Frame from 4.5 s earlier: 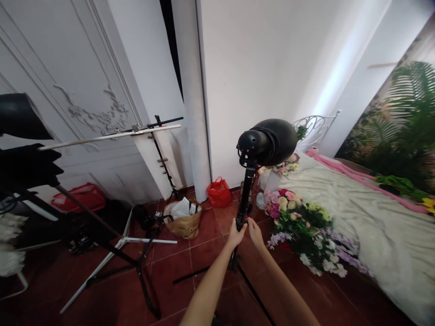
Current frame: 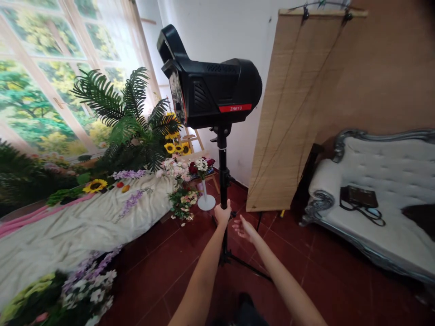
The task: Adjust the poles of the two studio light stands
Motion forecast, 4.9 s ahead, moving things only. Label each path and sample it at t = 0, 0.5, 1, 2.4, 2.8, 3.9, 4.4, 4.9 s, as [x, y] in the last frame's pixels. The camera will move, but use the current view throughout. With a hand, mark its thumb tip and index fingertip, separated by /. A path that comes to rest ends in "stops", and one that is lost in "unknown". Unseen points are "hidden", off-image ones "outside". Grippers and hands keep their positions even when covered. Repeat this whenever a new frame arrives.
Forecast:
light stand with black ZHEYU light: hidden [223, 178] [222, 178] [222, 178] [223, 174] [224, 190] stops
right hand: [240, 216]/[236, 223] [235, 208]/[233, 220] [235, 210]/[239, 214] [235, 214]/[236, 214] [217, 187]/[227, 173] [221, 200]/[222, 197] [220, 202]/[222, 198] [237, 220]/[237, 213]

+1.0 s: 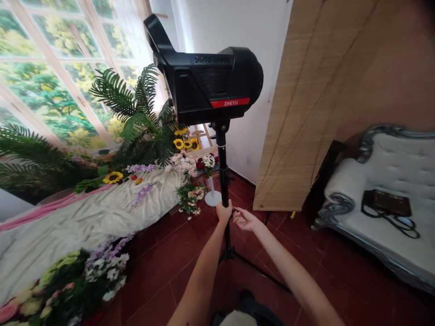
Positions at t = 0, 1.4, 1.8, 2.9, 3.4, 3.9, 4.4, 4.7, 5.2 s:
light stand with black ZHEYU light: [223, 176] [223, 176] [223, 172] [224, 189] stops
right hand: [235, 209]/[239, 213] [234, 213]/[236, 213] [214, 185]/[226, 172] [220, 198]/[222, 195] [218, 200]/[221, 196] [236, 219]/[236, 213] [234, 211]/[237, 218] [235, 210]/[236, 220] [237, 216]/[238, 215]

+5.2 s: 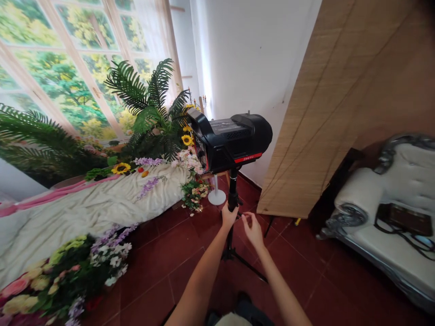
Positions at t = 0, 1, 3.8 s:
light stand with black ZHEYU light: [233, 188] [233, 188] [196, 308]
right hand: [245, 218]/[245, 217] [242, 213]/[241, 218] outside

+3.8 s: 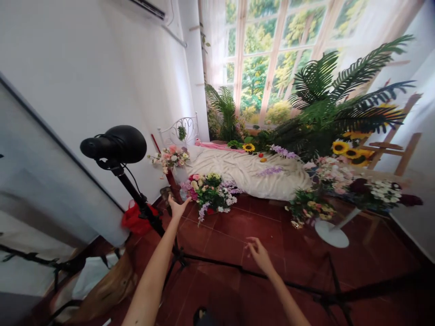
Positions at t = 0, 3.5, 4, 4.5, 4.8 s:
right hand: [251, 244]/[249, 240] [154, 215]/[157, 219] [157, 219]/[156, 216] [153, 217]/[150, 216] [163, 221]/[156, 217]

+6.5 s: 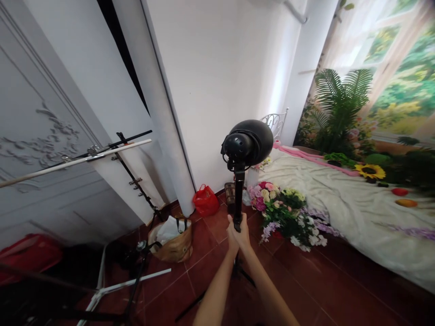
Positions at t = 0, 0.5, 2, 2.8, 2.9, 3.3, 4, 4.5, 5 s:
light stand with round black lamp: [239, 193] [239, 183] [238, 178] [237, 178] [237, 178] [236, 179] [235, 179] [235, 176] [235, 180]
right hand: [231, 219]/[236, 217] [229, 205]/[233, 203] [246, 230]/[242, 222] [243, 217]/[242, 215] [243, 218]/[242, 218] [247, 224]/[243, 226] [243, 221]/[245, 227] [246, 224]/[243, 223] [250, 213]/[244, 213]

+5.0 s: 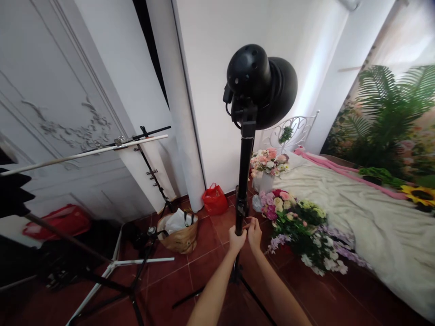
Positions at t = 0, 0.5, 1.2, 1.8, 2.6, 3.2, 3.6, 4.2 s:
light stand with round black lamp: [243, 184] [243, 183] [242, 184] [244, 184] [238, 179] [247, 232] hidden hidden
left hand: [246, 231]/[244, 233] [246, 230]/[243, 232] [246, 229]/[243, 233] [247, 230]/[244, 233] [248, 231]/[245, 230] [289, 305]/[276, 284] unknown
right hand: [253, 220]/[248, 219] [251, 216]/[245, 224] [248, 229]/[243, 230] [247, 228]/[244, 236] outside unknown

